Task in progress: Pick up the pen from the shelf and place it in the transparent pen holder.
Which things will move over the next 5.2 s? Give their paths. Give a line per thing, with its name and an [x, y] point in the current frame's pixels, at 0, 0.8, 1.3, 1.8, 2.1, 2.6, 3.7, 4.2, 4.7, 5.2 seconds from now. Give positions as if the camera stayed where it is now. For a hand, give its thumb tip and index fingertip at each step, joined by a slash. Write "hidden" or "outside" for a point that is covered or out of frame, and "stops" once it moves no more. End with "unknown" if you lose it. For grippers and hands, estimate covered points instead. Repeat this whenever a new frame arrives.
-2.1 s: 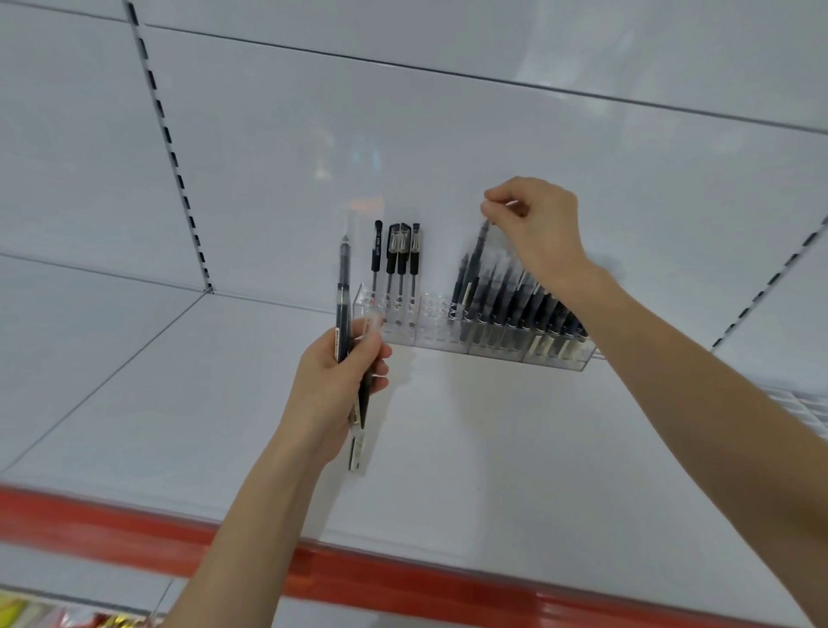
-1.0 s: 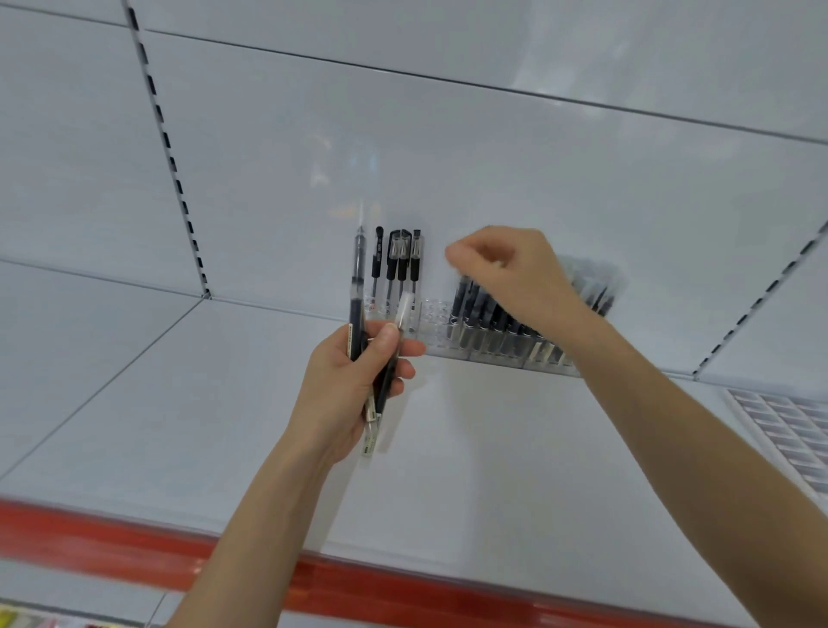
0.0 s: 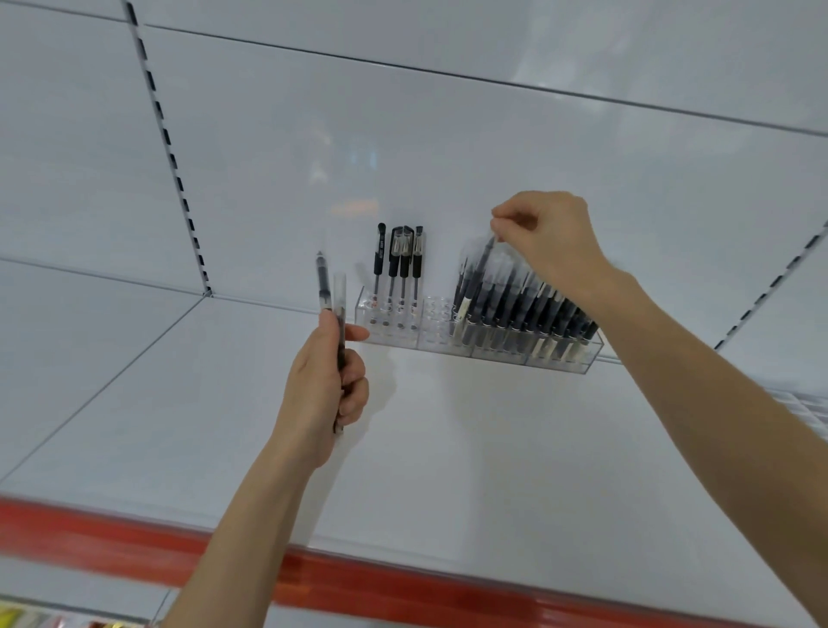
clear-capped black rollerball pen: [326, 300] [412, 332] [466, 247] [457, 253] [447, 285] hidden hidden hidden hidden hidden
clear-capped black rollerball pen: [340, 339] [396, 313] [365, 308] [376, 304] [368, 311] [414, 303] [445, 290] hidden hidden hidden
left hand: [328, 307]/[365, 335] [409, 337]/[422, 336] [362, 331]/[379, 336] [363, 342]/[380, 329] [363, 342]/[373, 325] [404, 346]/[411, 324] [403, 420]/[375, 388] [345, 409]/[323, 369] outside unknown
right hand: [496, 216]/[489, 212] [426, 277]/[428, 272] [497, 191]/[482, 176] [477, 192]/[470, 189] [464, 234]/[457, 235] [426, 255]/[423, 245] [449, 238]/[456, 249] [420, 260]/[411, 249] outside outside

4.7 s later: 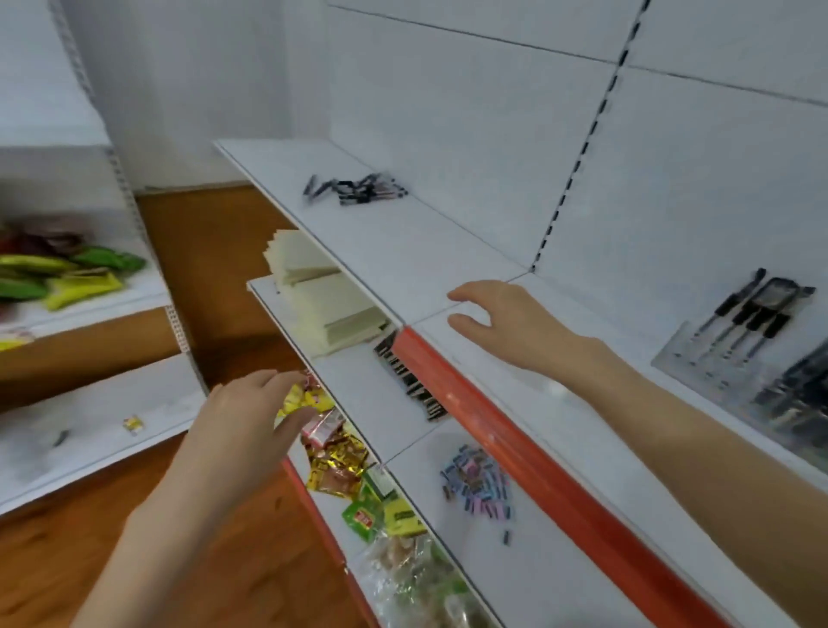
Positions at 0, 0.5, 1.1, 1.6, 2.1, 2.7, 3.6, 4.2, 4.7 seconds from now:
black-capped gel pen: hidden hidden hidden hidden hidden hidden hidden [366, 193] [338, 149]
left hand: [316, 402]/[305, 363] [35, 458]/[33, 429] [103, 344]/[103, 335] [169, 256]/[177, 254] [208, 193]/[218, 203] [306, 173]/[311, 179] [381, 184]/[380, 183] [368, 172]/[368, 168] [336, 146]/[333, 144]
right hand: [449, 312]/[444, 286] [232, 409]/[243, 387] [243, 339]/[247, 337] [260, 288]/[270, 287] [245, 227]/[258, 230] [331, 175]/[336, 178] [373, 183]/[386, 199] [378, 179]/[367, 188] [355, 130]/[342, 134]

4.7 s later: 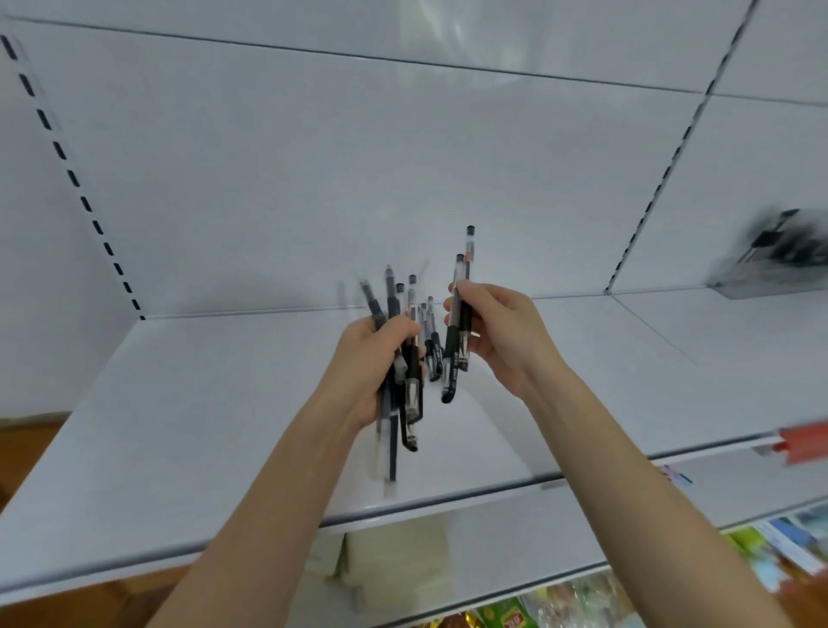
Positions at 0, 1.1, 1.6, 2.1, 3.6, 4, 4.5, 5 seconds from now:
black-capped gel pen: [454, 329] outside outside outside hidden hidden hidden hidden
black-capped gel pen: [414, 343] outside outside outside outside outside outside [812, 237]
clear-capped black rollerball pen: [393, 382] outside outside outside outside outside outside outside
clear-capped black rollerball pen: hidden [801, 380] outside [827, 276] outside outside [813, 286] [816, 286]
left hand: [420, 326]/[419, 328] outside outside outside outside outside [821, 272]/[825, 274] [827, 275]/[826, 277]
right hand: [456, 282]/[448, 302] outside outside outside outside/[812, 244] outside outside [809, 200]/[798, 200]

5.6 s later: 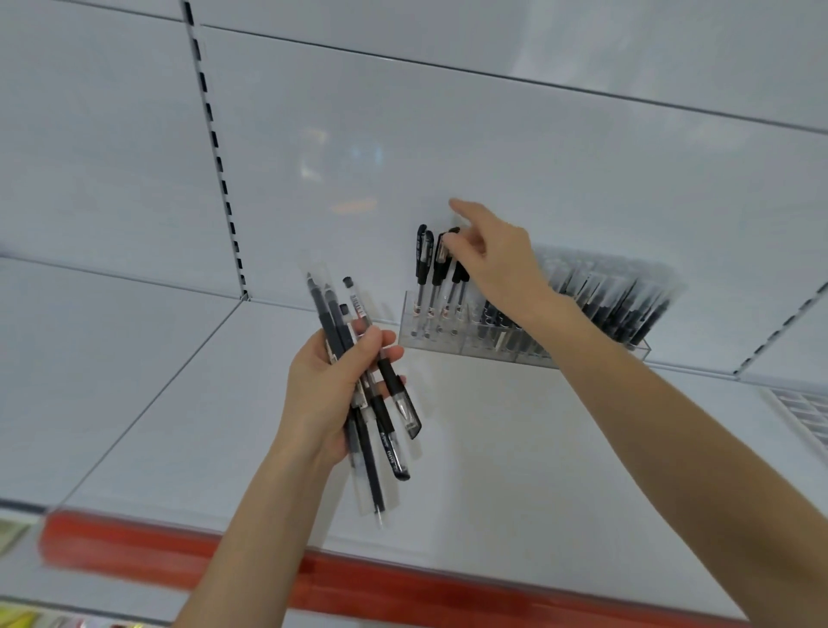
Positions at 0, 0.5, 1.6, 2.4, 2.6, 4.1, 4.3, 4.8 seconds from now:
black-capped gel pen: [383, 360] [426, 375] [466, 256] [451, 274] hidden hidden hidden hidden
black-capped gel pen: [375, 399] [413, 414] [364, 385] [387, 365] [398, 349] [467, 281] stops
clear-capped black rollerball pen: [357, 408] [396, 413] [348, 406] [376, 386] [390, 371] [359, 391] [361, 386] [363, 380]
clear-capped black rollerball pen: [329, 330] [383, 330] [307, 342] [309, 327] [319, 320] [302, 334] [301, 331] [296, 329]
clear-capped black rollerball pen: hidden hidden [345, 438] [352, 419] [372, 405] [344, 423] [349, 418] [354, 415]
left hand: [379, 326]/[377, 323] [430, 333]/[427, 328] [354, 331]/[356, 329] [356, 316]/[335, 291] [364, 303]/[340, 286] [346, 318]/[342, 324] [346, 313]/[341, 318] [337, 305]/[333, 313]
right hand: [450, 234]/[447, 212] [450, 276]/[450, 267] [480, 200]/[484, 197] [460, 256]/[450, 267] [438, 366]/[436, 361] [485, 237]/[478, 246] [489, 238]/[488, 247] [492, 237]/[488, 214]

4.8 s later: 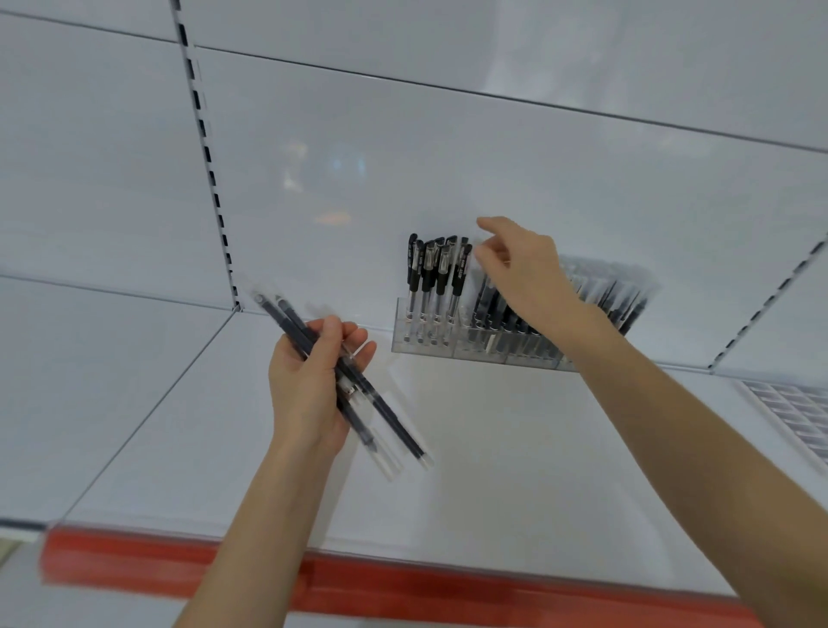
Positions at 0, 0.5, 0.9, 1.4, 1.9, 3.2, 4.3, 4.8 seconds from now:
clear-capped black rollerball pen: [362, 385] [396, 356] [443, 391] [527, 278] [502, 291] hidden hidden hidden
clear-capped black rollerball pen: [323, 350] [347, 323] [355, 326] [367, 347] [377, 346] [455, 300] [478, 263] [472, 290]
clear-capped black rollerball pen: [295, 337] [328, 319] [343, 324] [360, 339] [366, 333] [400, 339] [380, 332] [390, 334]
clear-capped black rollerball pen: [354, 418] [395, 396] [381, 427] [379, 439] [383, 438] [381, 457] [368, 448] [376, 445]
left hand: [335, 313]/[331, 320] [359, 290]/[362, 297] [384, 314]/[383, 321] [395, 327]/[386, 341] [388, 328]/[395, 334] [414, 348]/[428, 340] [392, 339]/[400, 323] [397, 339]/[409, 325]
right hand: [480, 244]/[476, 223] [441, 409]/[435, 395] [447, 396]/[444, 399] [525, 259]/[535, 260] [493, 276]/[510, 289] [499, 230]/[495, 221] [491, 203]/[488, 199] [483, 240]/[476, 247]

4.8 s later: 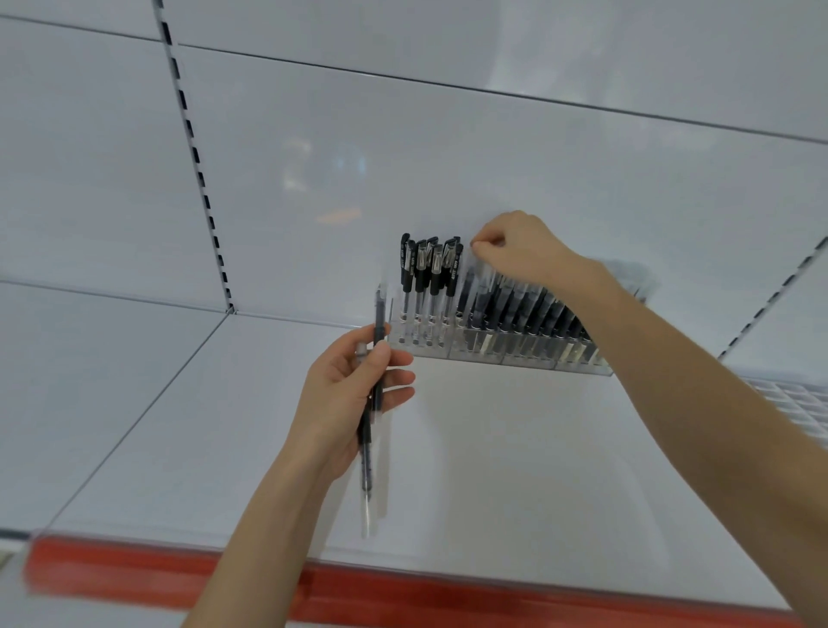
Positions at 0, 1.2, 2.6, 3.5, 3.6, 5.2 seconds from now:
clear-capped black rollerball pen: [379, 337] [477, 269] hidden hidden hidden hidden
clear-capped black rollerball pen: [365, 451] [361, 428] [489, 268] [475, 282] [474, 287] hidden
left hand: [387, 342]/[398, 327] [363, 336]/[383, 323] [420, 436]/[391, 402] [409, 445]/[391, 400] [409, 445]/[392, 401] unknown
right hand: [477, 238]/[470, 246] [501, 209]/[490, 202] [513, 212]/[517, 197] [490, 223]/[490, 217] [485, 227]/[487, 224] outside

